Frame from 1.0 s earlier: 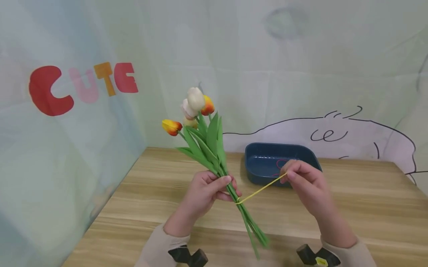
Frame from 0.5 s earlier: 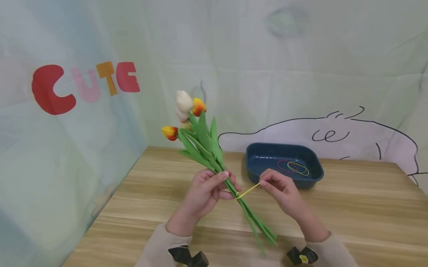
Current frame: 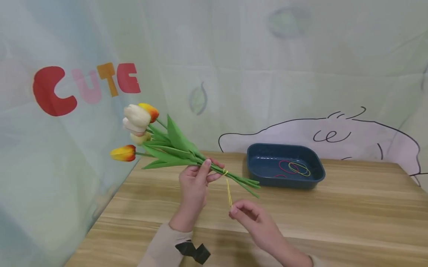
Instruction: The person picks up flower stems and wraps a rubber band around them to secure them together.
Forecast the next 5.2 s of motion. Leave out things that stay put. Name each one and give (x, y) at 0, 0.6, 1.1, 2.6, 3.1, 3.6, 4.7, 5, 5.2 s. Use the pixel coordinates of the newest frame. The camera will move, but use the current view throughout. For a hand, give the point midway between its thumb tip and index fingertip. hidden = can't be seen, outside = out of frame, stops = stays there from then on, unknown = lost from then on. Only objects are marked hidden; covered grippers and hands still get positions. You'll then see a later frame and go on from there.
bunch of artificial tulips: (182, 154) (201, 156) (191, 154) (196, 151) (201, 156) stops
yellow rubber band: (228, 185) (239, 186) (238, 183) (233, 191) (231, 192) (229, 189) stops
left hand: (207, 160) (215, 167) (216, 166) (210, 165) (206, 165) (203, 163) stops
right hand: (223, 208) (247, 194) (239, 198) (244, 205) (246, 211) (244, 207) stops

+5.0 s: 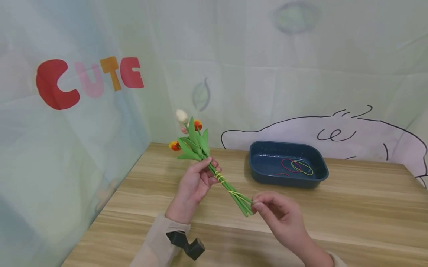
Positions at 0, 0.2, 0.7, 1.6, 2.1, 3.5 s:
bunch of artificial tulips: (203, 156) (202, 156) (206, 156) (224, 168) (224, 174) (212, 189)
yellow rubber band: (227, 186) (227, 186) (227, 190) (234, 211) (228, 216) (209, 219)
left hand: (204, 159) (203, 159) (206, 160) (226, 181) (225, 186) (209, 196)
right hand: (245, 204) (245, 203) (243, 207) (233, 227) (244, 225) (286, 171)

